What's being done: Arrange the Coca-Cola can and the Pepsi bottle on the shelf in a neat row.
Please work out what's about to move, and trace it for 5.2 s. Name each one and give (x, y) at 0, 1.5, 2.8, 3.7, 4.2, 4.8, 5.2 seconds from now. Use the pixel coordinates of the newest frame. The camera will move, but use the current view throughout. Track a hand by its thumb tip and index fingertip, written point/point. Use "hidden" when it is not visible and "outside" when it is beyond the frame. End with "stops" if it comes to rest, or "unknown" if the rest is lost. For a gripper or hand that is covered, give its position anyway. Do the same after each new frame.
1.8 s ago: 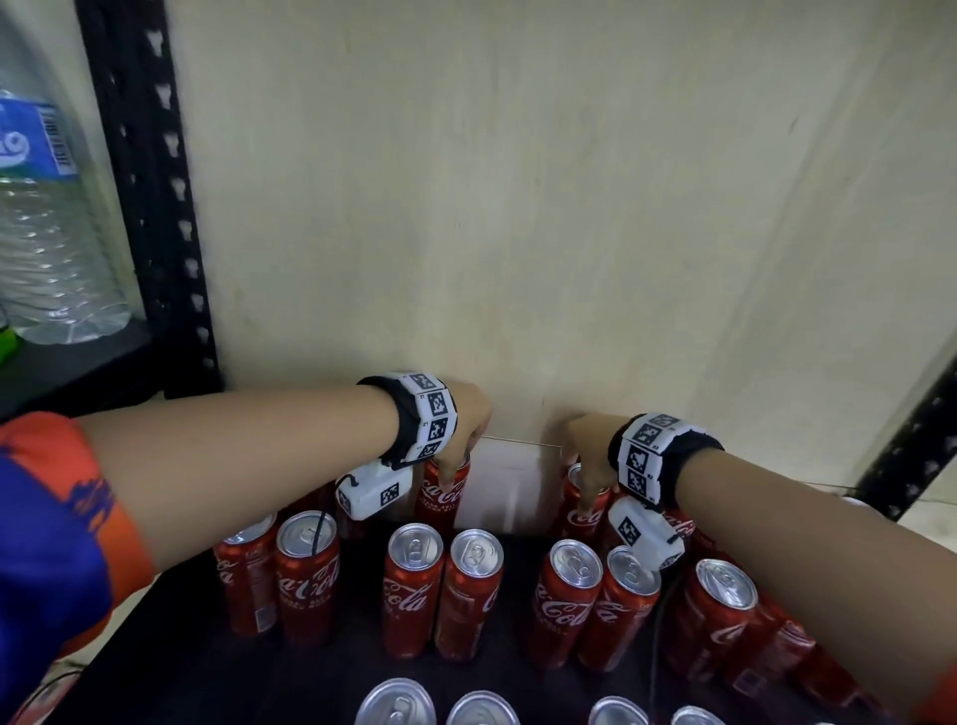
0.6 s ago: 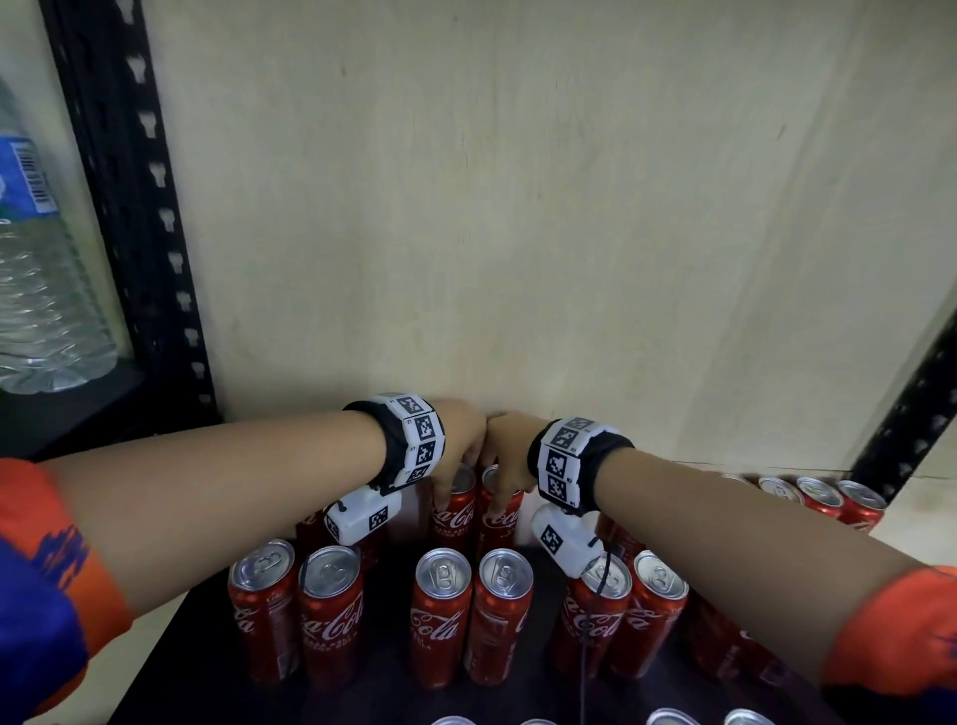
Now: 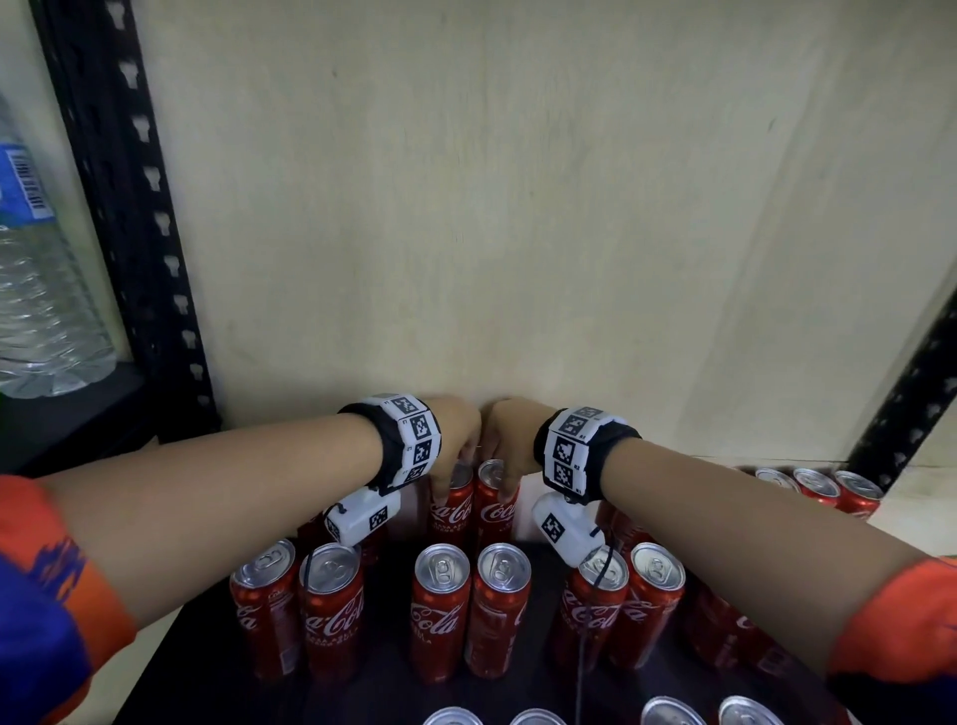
red Coca-Cola can: (496, 502) hidden hidden hidden hidden hidden (460, 502)
red Coca-Cola can: hidden (677, 514) (604, 510) (587, 506) (586, 506) (580, 505) (579, 502)
red Coca-Cola can: hidden (691, 515) (682, 511) (616, 505) (613, 509) (612, 505) (614, 515)
left hand: (448, 499)/(465, 461) (686, 479)/(664, 460) (605, 506)/(601, 466) (587, 510)/(589, 466) (588, 513)/(588, 474) (579, 489)/(580, 466) (617, 481)/(597, 438)
right hand: (499, 501)/(489, 464) (703, 498)/(692, 465) (714, 515)/(667, 479) (635, 510)/(615, 467) (622, 512)/(608, 474) (634, 501)/(611, 467) (637, 482)/(617, 438)

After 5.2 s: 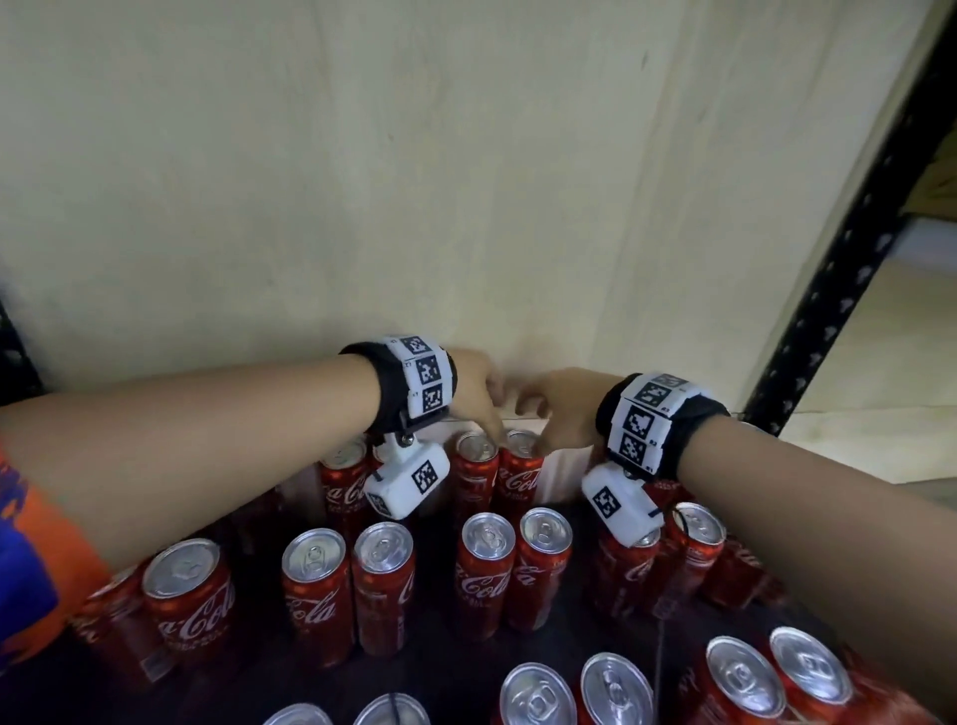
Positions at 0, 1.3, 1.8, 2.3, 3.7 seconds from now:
red Coca-Cola can: hidden (660, 472) (653, 475) (616, 474) (614, 471)
red Coca-Cola can: hidden (673, 470) (665, 474) (658, 477) (637, 469)
left hand: (508, 447)/(496, 405) (671, 457)/(647, 421) (659, 470)/(641, 433) (621, 473)/(612, 436) (618, 469)/(612, 428)
right hand: (529, 447)/(515, 404) (678, 452)/(675, 425) unknown

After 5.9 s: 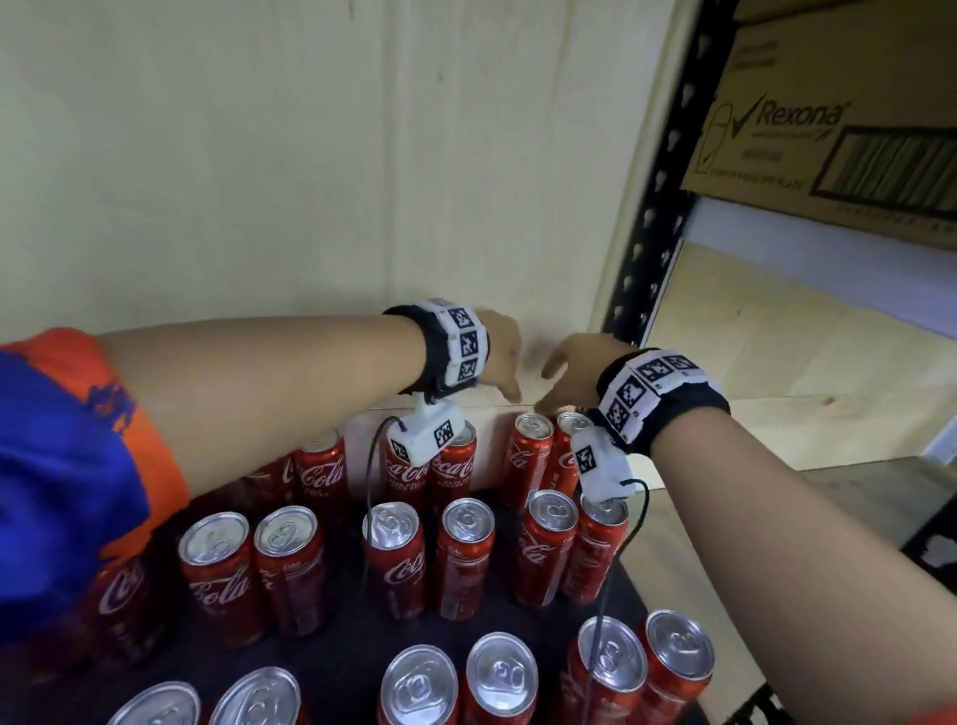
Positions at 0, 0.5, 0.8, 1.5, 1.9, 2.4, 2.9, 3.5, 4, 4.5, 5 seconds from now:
left hand: (524, 403)/(496, 383) (418, 343)/(396, 318) (310, 416)/(285, 356) (60, 571)/(88, 440) outside outside outside outside outside outside outside
right hand: (541, 408)/(554, 379) (454, 392)/(468, 346) (410, 411)/(431, 346) (160, 547)/(258, 435) outside outside outside outside outside outside outside

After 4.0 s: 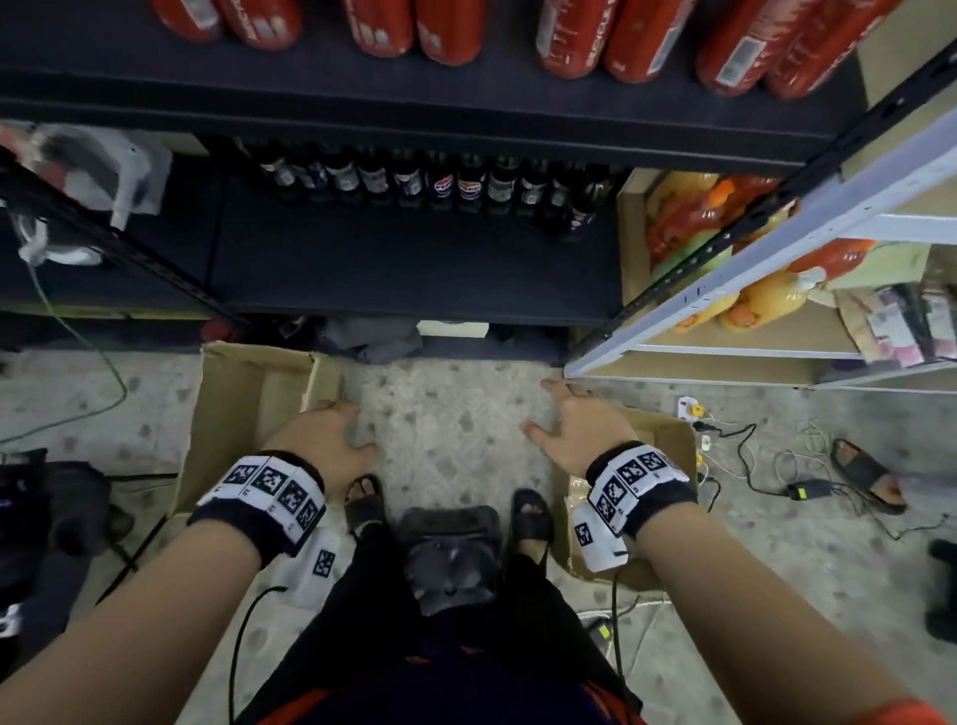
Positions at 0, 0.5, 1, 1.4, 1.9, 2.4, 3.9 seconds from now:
left hand: (377, 445)/(354, 407) (249, 409)/(236, 369) (390, 349)/(365, 298) (388, 294)/(367, 246) (376, 296)/(360, 262) (422, 261)/(406, 226) (442, 294)/(432, 266)
right hand: (524, 419)/(546, 379) (386, 373)/(420, 321) (506, 343)/(534, 289) (521, 299)/(554, 261) (527, 266)/(561, 233) (556, 277)/(587, 238) (512, 299)/(524, 272)

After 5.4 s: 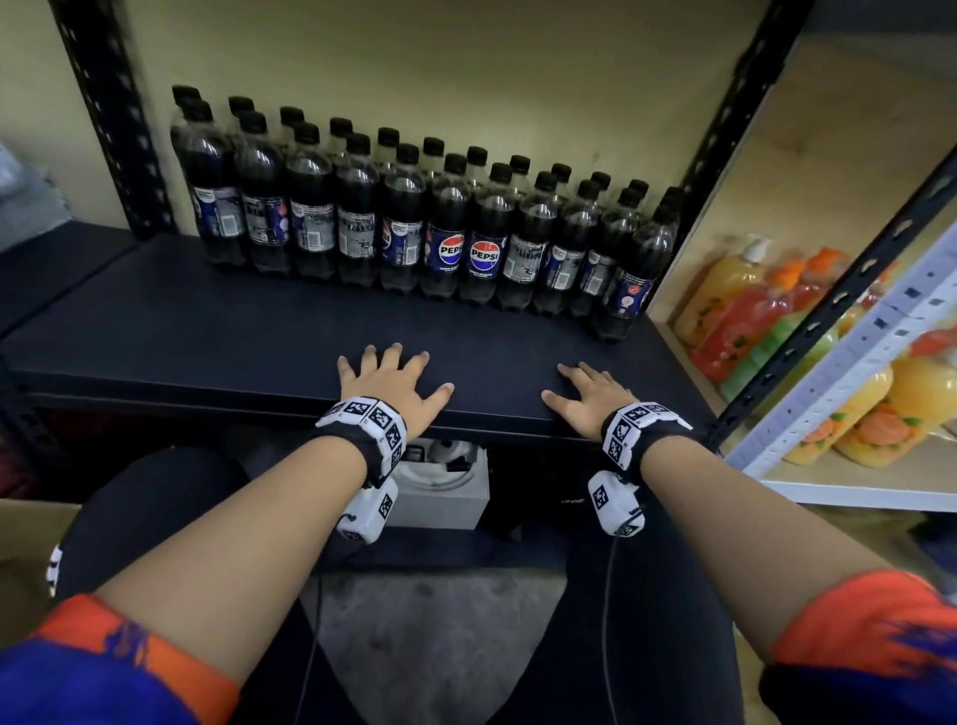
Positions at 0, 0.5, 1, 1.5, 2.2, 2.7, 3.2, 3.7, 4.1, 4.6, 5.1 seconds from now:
Pepsi bottle with black cap: (636, 278) (636, 278) (636, 278) (642, 269) (660, 286) (678, 298) (684, 323) (686, 328) (690, 336) (696, 342) (692, 344)
Pepsi bottle with black cap: (603, 259) (603, 259) (603, 259) (602, 261) (608, 283) (611, 292) (628, 317) (640, 327) (649, 328) stops
left hand: (448, 384)/(422, 353) (457, 388)/(427, 357) (581, 247)/(567, 210) (633, 215)/(638, 180) (633, 282)/(648, 221) (652, 291)/(635, 230) (670, 311)/(669, 257) (676, 318)/(675, 266) (702, 322)/(687, 266) (709, 321)/(689, 266) (698, 325)/(679, 268)
right hand: (543, 392)/(561, 365) (548, 383)/(563, 360) (650, 233)/(682, 205) (633, 243)/(666, 235) (654, 266)/(685, 247) (673, 271)/(709, 242) (685, 295)/(725, 263) (695, 294)/(728, 264) (708, 290)/(716, 269) (727, 288)/(744, 257) (727, 288)/(732, 262)

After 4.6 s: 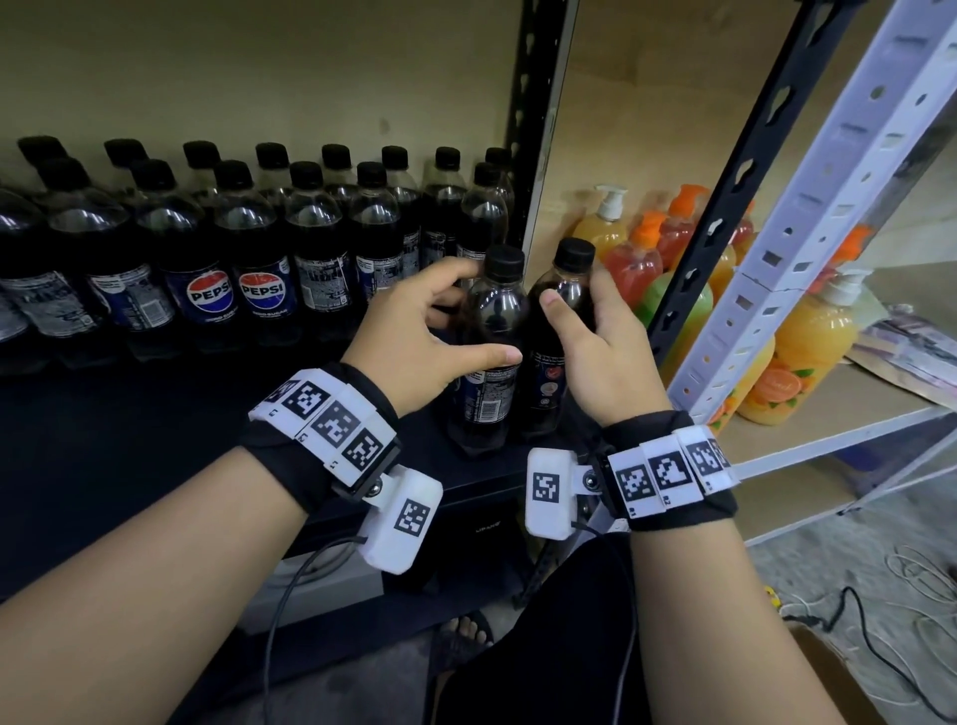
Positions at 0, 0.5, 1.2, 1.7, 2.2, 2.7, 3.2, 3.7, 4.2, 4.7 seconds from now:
Pepsi bottle with black cap: (555, 341) (552, 343) (556, 363) stops
Pepsi bottle with black cap: (377, 244) (377, 244) (377, 244) (365, 243) (392, 261) (441, 276) (440, 273) (438, 263) (434, 281) (434, 281)
Pepsi bottle with black cap: (481, 217) (481, 217) (481, 217) (477, 243) (473, 241) (493, 234) (492, 219) (485, 196) (436, 218) (436, 218)
left hand: (525, 352)/(495, 269) (519, 354)/(486, 272) (371, 84)/outside (386, 185)/(385, 141) (410, 207)/(399, 188) (464, 221)/(446, 194) (457, 237)/(450, 184) (426, 214)/(420, 155) (256, 190)/(253, 135) (255, 241)/(259, 194)
right hand: (551, 289)/(567, 239) (551, 288)/(551, 251) (437, 8)/outside (468, 182)/(489, 175) (452, 198)/(500, 172) (501, 216)/(507, 193) (482, 211)/(509, 174) (458, 188)/(489, 161) (321, 167)/(345, 136) (302, 220)/(312, 190)

